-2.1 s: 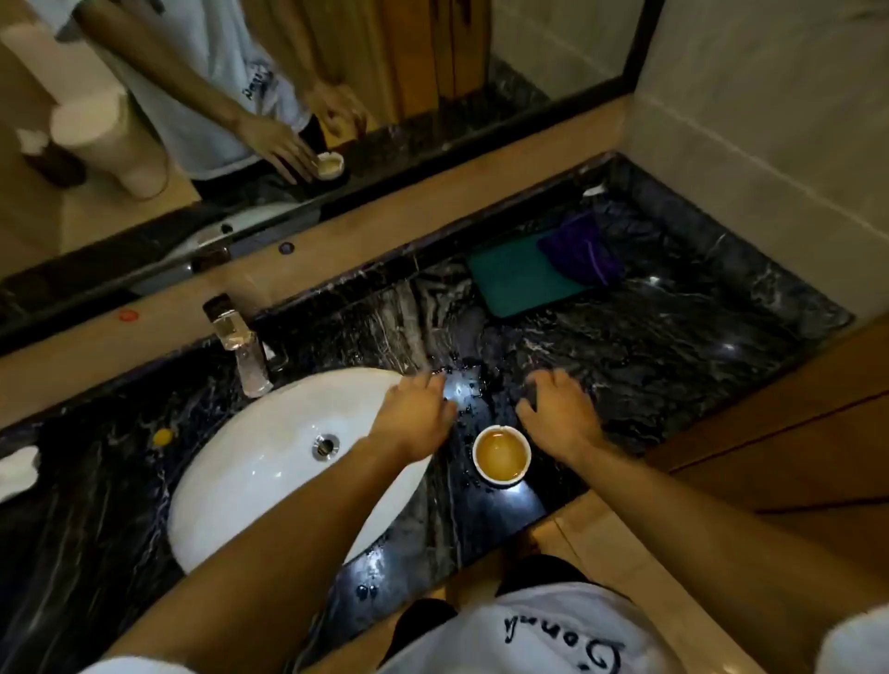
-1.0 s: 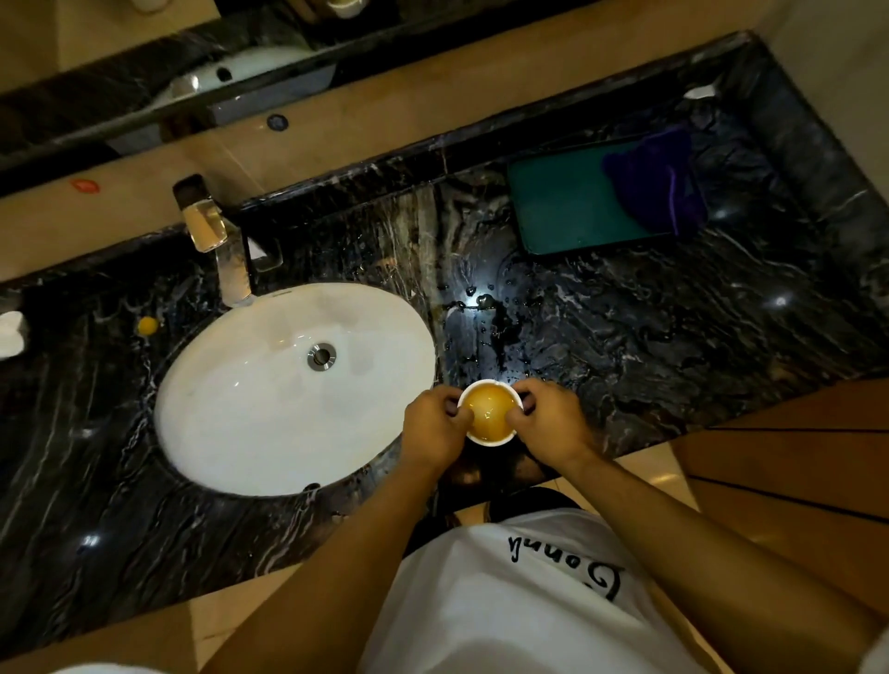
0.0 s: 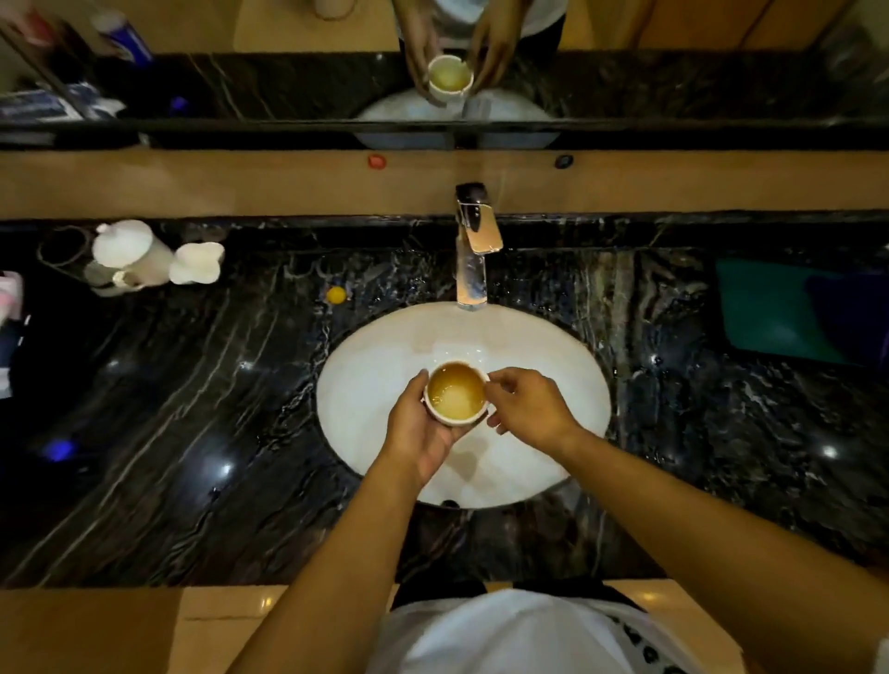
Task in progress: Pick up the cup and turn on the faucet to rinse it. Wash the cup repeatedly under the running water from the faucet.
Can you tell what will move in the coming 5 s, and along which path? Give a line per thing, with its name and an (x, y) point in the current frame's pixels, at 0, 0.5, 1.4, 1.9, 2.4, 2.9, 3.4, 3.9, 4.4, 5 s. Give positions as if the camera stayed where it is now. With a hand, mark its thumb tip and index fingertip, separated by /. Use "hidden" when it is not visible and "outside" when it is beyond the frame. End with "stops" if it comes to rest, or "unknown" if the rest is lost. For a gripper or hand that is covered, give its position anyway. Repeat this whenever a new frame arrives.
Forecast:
small white cup: (456, 392) (435, 361) (472, 333) (471, 328) (466, 331) (466, 337) (472, 335) (471, 335) (472, 336) (463, 341)
left hand: (428, 374)/(456, 376) (413, 348)/(437, 349) (448, 319)/(472, 317) (447, 314)/(469, 316) (461, 338)/(461, 322) (463, 334)/(461, 323) (466, 349)/(463, 318) (459, 334)/(466, 308) (455, 330)/(468, 308) (451, 337)/(466, 318)
right hand: (490, 379)/(485, 378) (461, 230)/(481, 189) (468, 222)/(478, 178) (462, 222)/(474, 188) (481, 331)/(487, 320) (472, 340)/(469, 329) (485, 324)/(477, 328) (478, 321)/(483, 340) (484, 320)/(489, 332) (473, 327)/(473, 338)

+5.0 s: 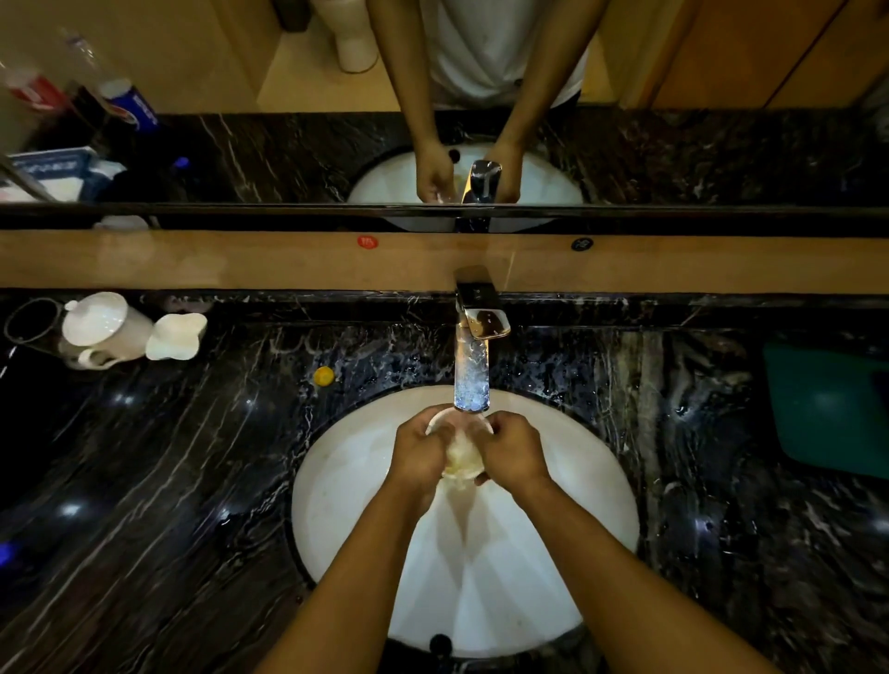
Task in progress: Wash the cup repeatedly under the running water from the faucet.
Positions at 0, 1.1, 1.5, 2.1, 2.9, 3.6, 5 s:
left hand: (447, 434)/(465, 413) (446, 423)/(454, 408) (463, 450)/(464, 404) (444, 429)/(457, 408) (450, 432)/(452, 406) (457, 428)/(463, 433) (444, 411)/(462, 417)
right hand: (473, 422)/(473, 435) (464, 452)/(467, 422) (484, 423)/(484, 419) (464, 428)/(467, 418) (484, 432)/(468, 409) (465, 411)/(468, 408) (475, 421)/(458, 415)

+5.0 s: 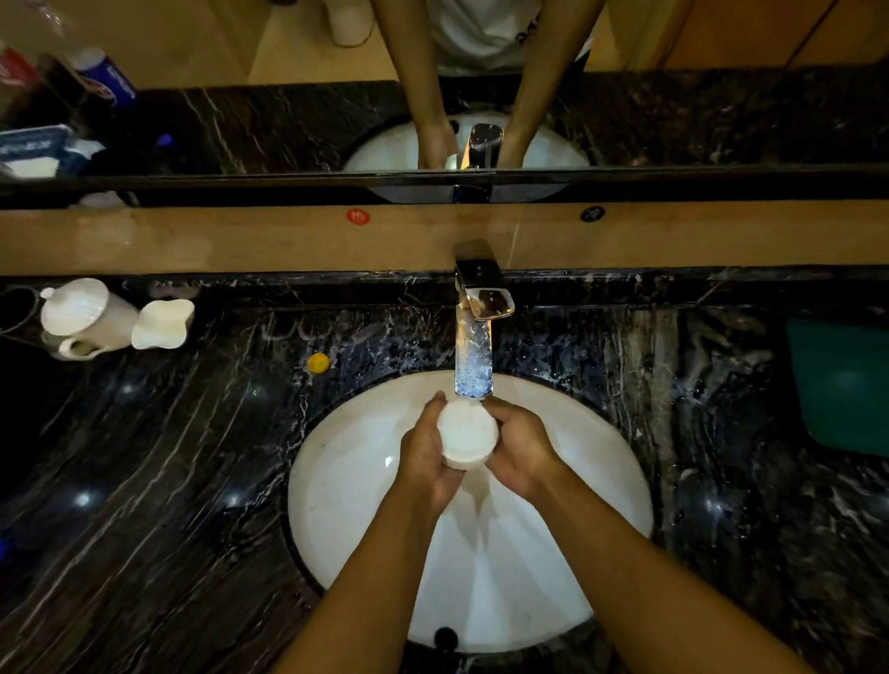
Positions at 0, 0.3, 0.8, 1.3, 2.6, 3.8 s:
left hand: (445, 398)/(464, 404) (442, 411)/(466, 405) (466, 402)/(467, 395) (458, 394)/(472, 395) (459, 412)/(478, 414) (464, 418)/(480, 429)
right hand: (477, 407)/(459, 402) (479, 414)/(471, 394) (472, 410)/(480, 393) (474, 419)/(475, 377) (466, 400)/(465, 392) (480, 403)/(468, 405)

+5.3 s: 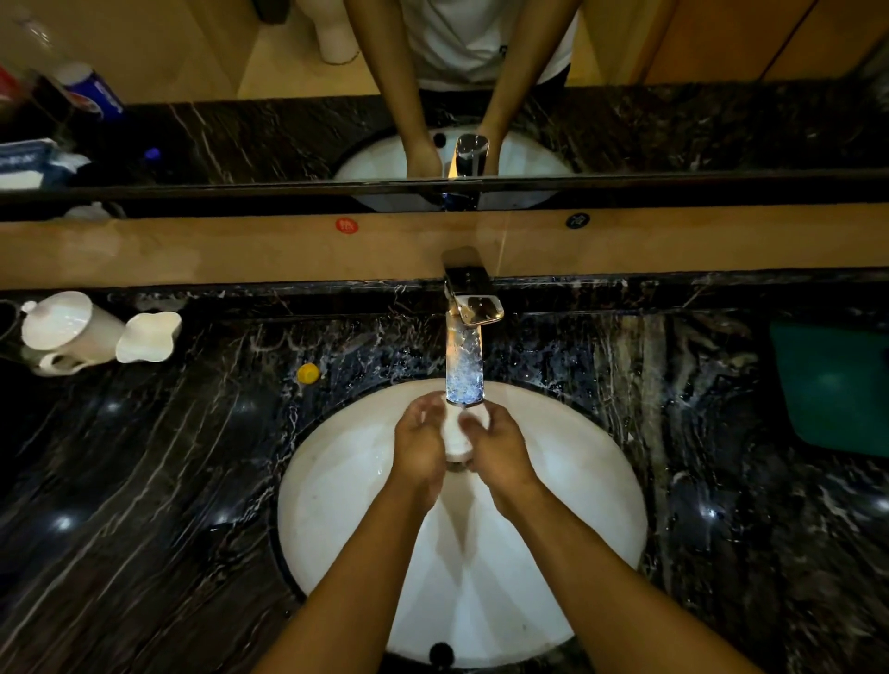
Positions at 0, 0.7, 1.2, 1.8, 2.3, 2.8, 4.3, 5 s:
small white cup: (460, 432) (446, 432) (475, 428) (466, 439) (461, 442) (459, 447) (439, 430) (445, 442)
left hand: (441, 411)/(449, 400) (448, 395)/(474, 402) (450, 403)/(468, 407) (449, 423)/(467, 413) (445, 414)/(461, 411) (446, 422)/(466, 426) (416, 401)/(424, 397) (446, 416)/(428, 417)
right hand: (467, 416)/(467, 403) (456, 426)/(443, 419) (496, 414)/(488, 410) (487, 417)/(480, 435) (477, 420)/(470, 424) (477, 427)/(473, 434) (460, 434)/(447, 430) (462, 424)/(449, 413)

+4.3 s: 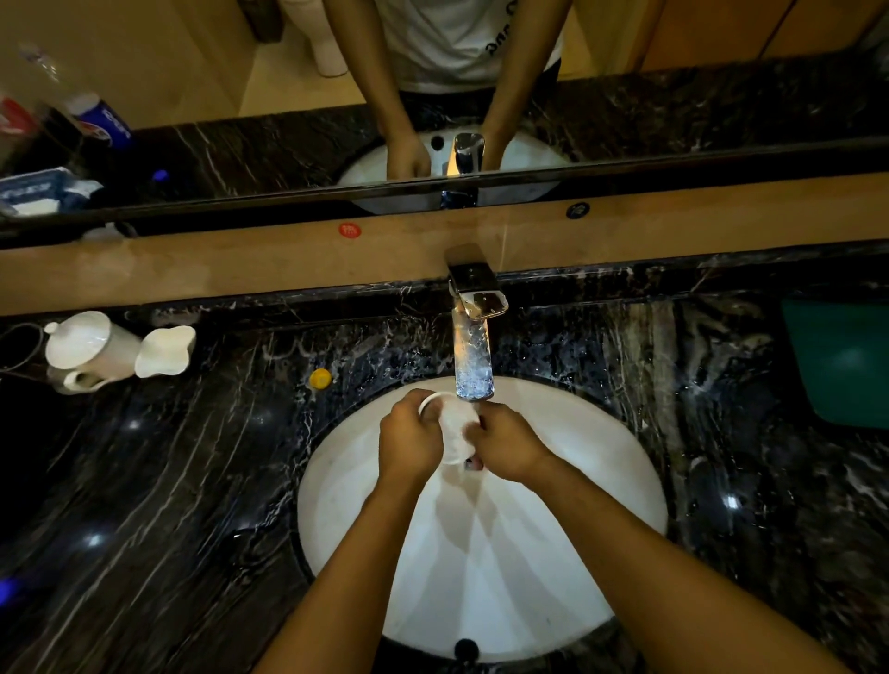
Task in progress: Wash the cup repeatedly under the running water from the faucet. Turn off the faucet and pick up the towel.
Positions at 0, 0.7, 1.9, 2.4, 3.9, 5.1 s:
small white cup: (451, 427) (458, 438) (456, 412) (446, 427) (463, 511) (829, 468)
left hand: (427, 399)/(434, 395) (458, 413)/(439, 414) (441, 387)/(435, 401) (429, 415)/(428, 428) (422, 513)/(444, 501) (854, 479)/(807, 443)
right hand: (473, 429)/(460, 427) (474, 420)/(460, 410) (474, 427)/(464, 415) (511, 278)/(504, 332) (482, 521)/(472, 496) outside

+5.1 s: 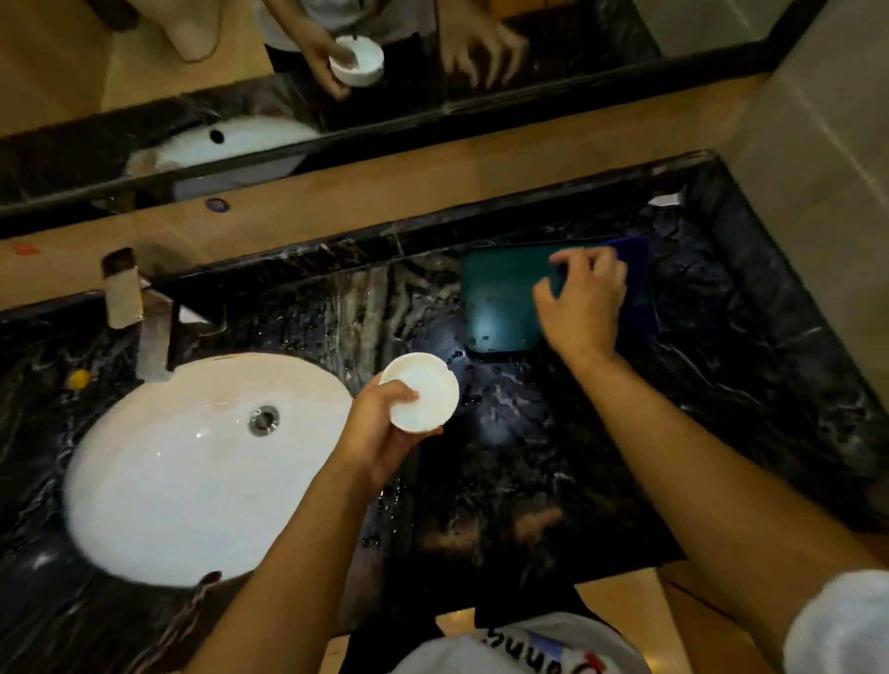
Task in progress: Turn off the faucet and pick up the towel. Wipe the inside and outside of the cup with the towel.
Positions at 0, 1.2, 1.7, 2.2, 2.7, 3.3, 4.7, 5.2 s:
small white cup: (420, 392) (215, 508) (120, 578) (128, 556) (97, 561) (82, 546) (114, 548) (59, 522)
purple towel: (632, 285) (300, 465) (231, 549) (254, 572) (215, 482) (190, 576) (196, 468) (190, 465)
left hand: (417, 398)/(423, 374) (200, 461)/(256, 460) (100, 517)/(145, 533) (114, 524)/(150, 531) (65, 511)/(121, 515) (50, 506)/(105, 510) (62, 503)/(83, 519) (26, 505)/(76, 495)
right hand: (545, 285)/(558, 265) (250, 493)/(257, 457) (97, 578)/(88, 562) (92, 618)/(129, 590) (112, 565)/(124, 530) outside (30, 552)/(35, 493) (22, 538)/(41, 489)

